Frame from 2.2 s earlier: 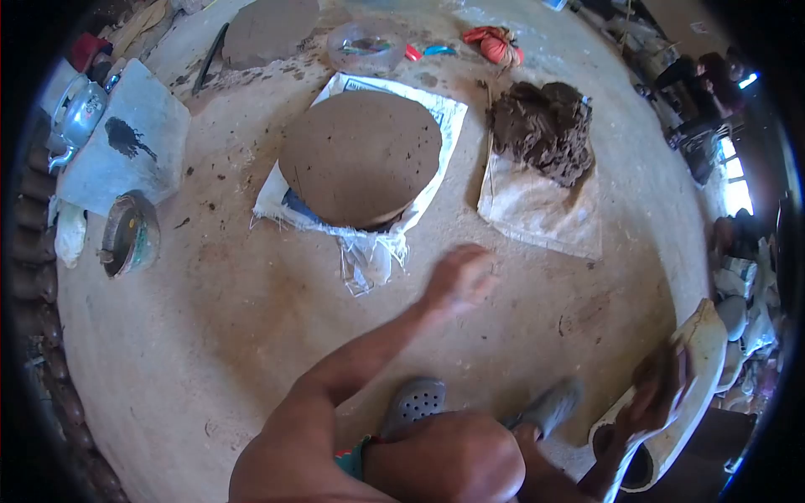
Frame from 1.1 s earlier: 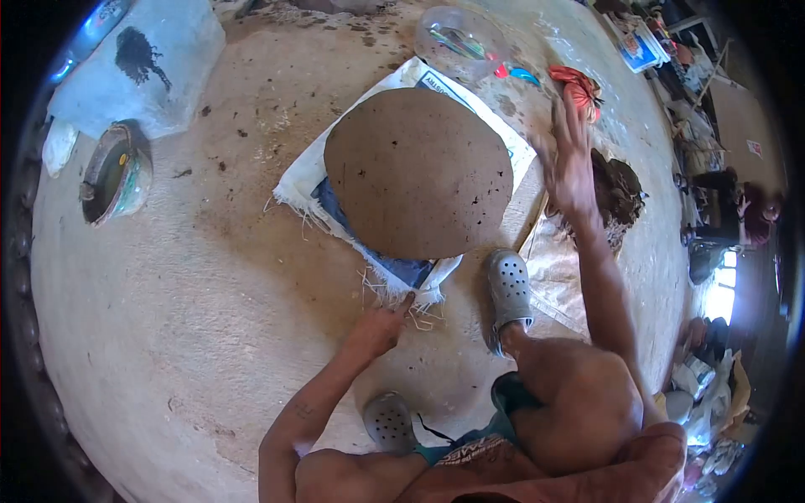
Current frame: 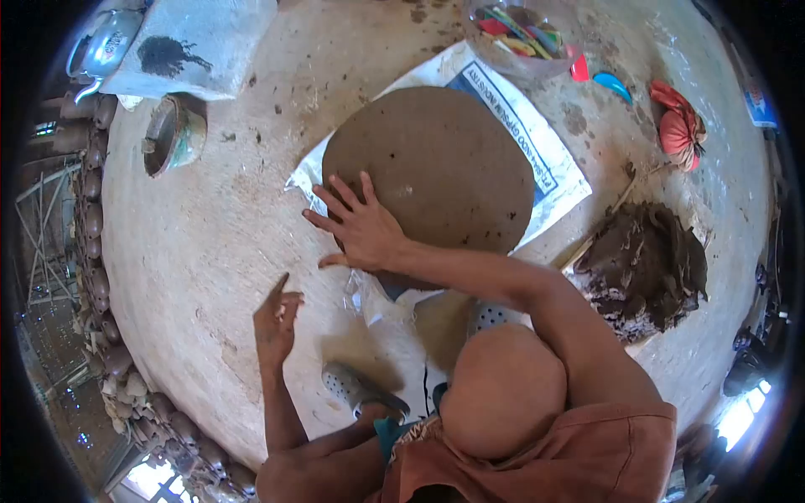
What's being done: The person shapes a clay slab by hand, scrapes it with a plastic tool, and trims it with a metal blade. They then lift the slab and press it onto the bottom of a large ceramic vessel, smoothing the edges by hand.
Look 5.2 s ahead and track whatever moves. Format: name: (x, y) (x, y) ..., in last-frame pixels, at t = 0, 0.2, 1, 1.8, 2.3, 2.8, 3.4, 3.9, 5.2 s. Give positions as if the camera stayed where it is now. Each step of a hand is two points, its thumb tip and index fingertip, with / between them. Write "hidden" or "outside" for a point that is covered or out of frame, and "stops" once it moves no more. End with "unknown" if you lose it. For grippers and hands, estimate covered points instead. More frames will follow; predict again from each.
red plastic scraper: (579, 67) (579, 67) (579, 67) (598, 53) (514, 14) (506, 16) (445, 81) (354, 195) (363, 199)
left hand: (296, 287)/(286, 265) (276, 288)/(264, 266) (382, 176)/(368, 128) unknown
right hand: (323, 252)/(311, 199) (338, 287)/(318, 220) (445, 161)/(464, 104) (608, 47)/(606, 44) (526, 19)/(521, 9) (503, 23)/(502, 14) (443, 98)/(448, 90) (374, 197)/(359, 186) (383, 199)/(366, 190)

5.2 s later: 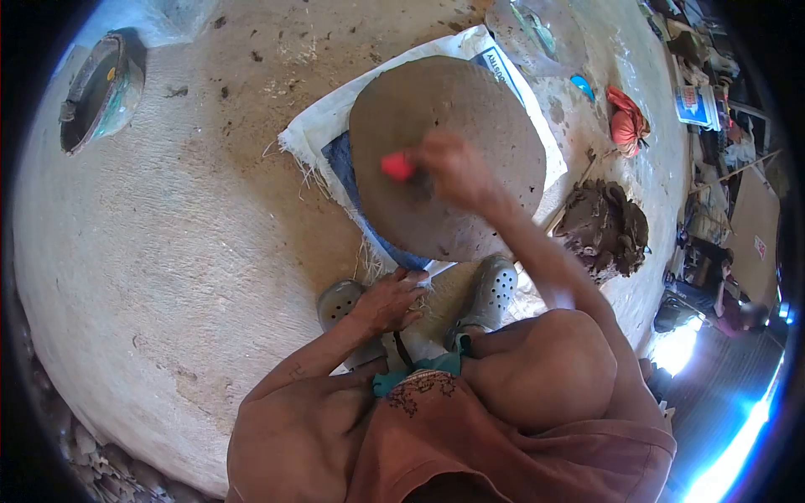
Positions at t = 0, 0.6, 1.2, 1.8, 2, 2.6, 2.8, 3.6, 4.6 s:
red plastic scraper: (398, 166) (454, 80) (477, 179) (480, 233) (489, 229) (509, 184) (490, 227) (480, 217) (518, 101)
left hand: (414, 314)/(424, 289) (421, 286)/(424, 275) (408, 298)/(414, 288) (419, 296)/(418, 275) (418, 295)/(417, 273) (416, 283)/(413, 275) (416, 284)/(413, 271) (416, 284)/(412, 276) (417, 284)/(415, 269)
right hand: (435, 167)/(414, 156) (481, 95)/(473, 88) (509, 191)/(492, 176) (503, 244)/(491, 233) (518, 236)/(501, 224) (533, 195)/(520, 181) (510, 244)/(499, 230) (491, 242)/(486, 226) (514, 104)/(516, 109)

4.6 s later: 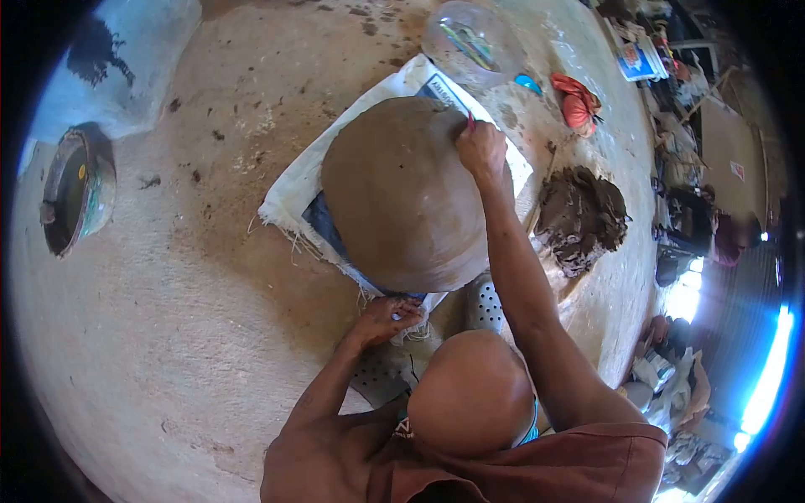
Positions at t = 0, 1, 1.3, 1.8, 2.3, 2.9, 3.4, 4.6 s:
red plastic scraper: (470, 122) (400, 136) (383, 144) (405, 283) (366, 205) (420, 116) (437, 191) (491, 168)
right hand: (468, 127)/(470, 130) (434, 149)/(419, 139) (412, 146)/(399, 138) (440, 274)/(423, 270) (403, 208)/(388, 201) (439, 121)/(432, 112) (468, 200)/(454, 189) (500, 180)/(493, 171)

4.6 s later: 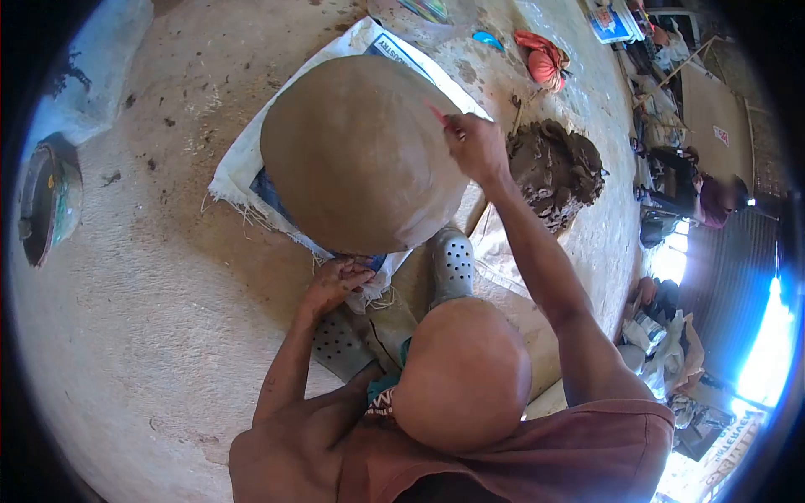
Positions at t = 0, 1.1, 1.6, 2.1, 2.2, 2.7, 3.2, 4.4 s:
red plastic scraper: (439, 116) (454, 142) (258, 132) (437, 166) (455, 119) (433, 64) (525, 98) outside
left hand: (369, 271)/(368, 260) (369, 270)/(368, 262) (358, 289)/(352, 274) (227, 282)/(206, 267) (199, 238)/(180, 233) (193, 60)/(185, 55) outside outside
right hand: (448, 127)/(441, 120) (451, 146)/(452, 140) (286, 134)/(284, 130) (461, 163)/(453, 159) (478, 122)/(471, 116) (445, 68)/(443, 65) (525, 97)/(526, 94) outside

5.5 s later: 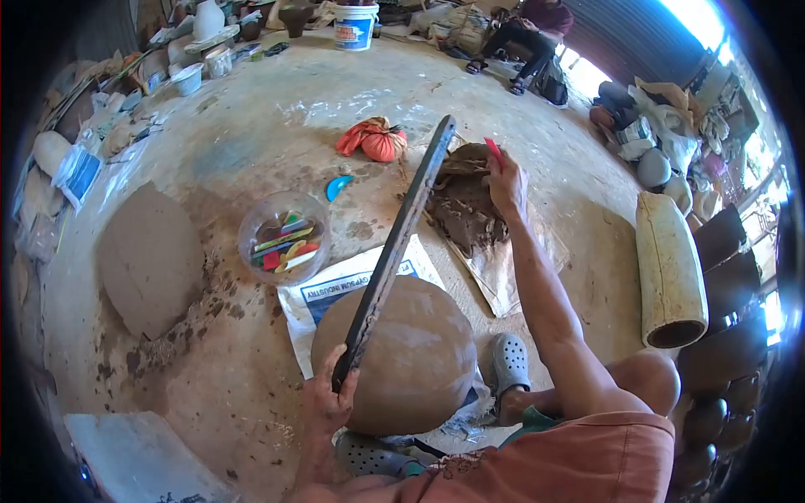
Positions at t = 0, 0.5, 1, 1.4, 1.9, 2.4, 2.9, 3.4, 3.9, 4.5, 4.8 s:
red plastic scraper: (494, 152) (460, 227) (404, 268) (343, 323) (401, 220) (461, 206) (424, 229) (256, 396) stops
long dark metal blade: (396, 245) (403, 263) (380, 257) (384, 251) (397, 244) (391, 246) (341, 212) (292, 198) (226, 377) (307, 395) (321, 282)
left hand: (353, 369)/(338, 345) (368, 325)/(366, 312) (339, 312)/(335, 299) (331, 313)/(327, 299) (347, 296)/(342, 291) (333, 310)/(329, 306) (297, 344)/(301, 340) (313, 367)/(317, 368) (237, 372)/(231, 362) (188, 411)/(175, 408) (208, 398)/(164, 383)
right hand: (488, 156)/(490, 144) (465, 229)/(468, 229) (412, 271)/(409, 262) (370, 318)/(366, 307) (407, 220)/(400, 211) (457, 209)/(472, 189) (408, 237)/(413, 240) (308, 291)/(267, 283) (259, 405)/(269, 371) (326, 392)/(329, 384) (346, 283)/(322, 256)

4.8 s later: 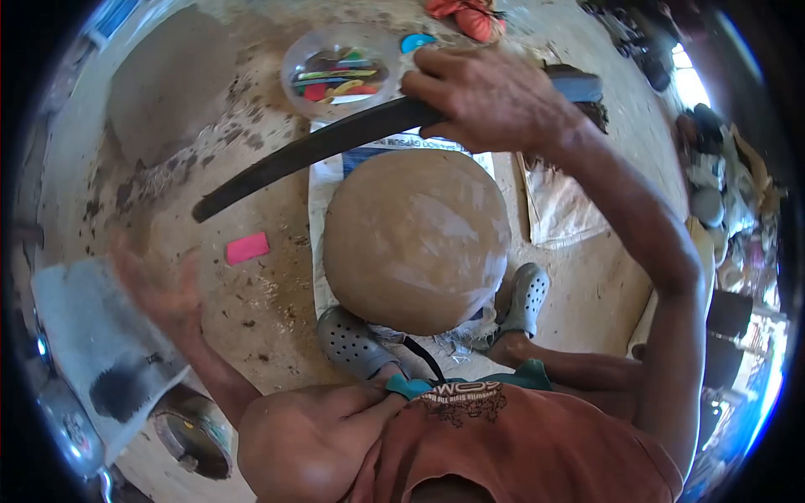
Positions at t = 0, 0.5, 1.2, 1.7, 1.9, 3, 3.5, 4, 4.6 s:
long dark metal blade: (384, 121) (376, 143) (358, 176) (346, 180) (342, 184) (330, 196) (337, 201) (355, 199) (364, 193)
left hand: (186, 241)/(134, 218) (257, 217)/(246, 194) (272, 236)/(264, 209) (267, 245)/(260, 215) (268, 246)/(261, 218) (254, 265)/(255, 248) (270, 265)/(264, 251) (285, 260)/(277, 244) (281, 267)/(272, 246)
right hand: (427, 128)/(411, 83) (470, 119)/(465, 85) (459, 135)/(447, 119) (447, 131)/(432, 118) (446, 130)/(423, 120) (428, 139)/(408, 136) (435, 141)/(419, 134) (454, 144)/(437, 135) (456, 131)/(436, 126)

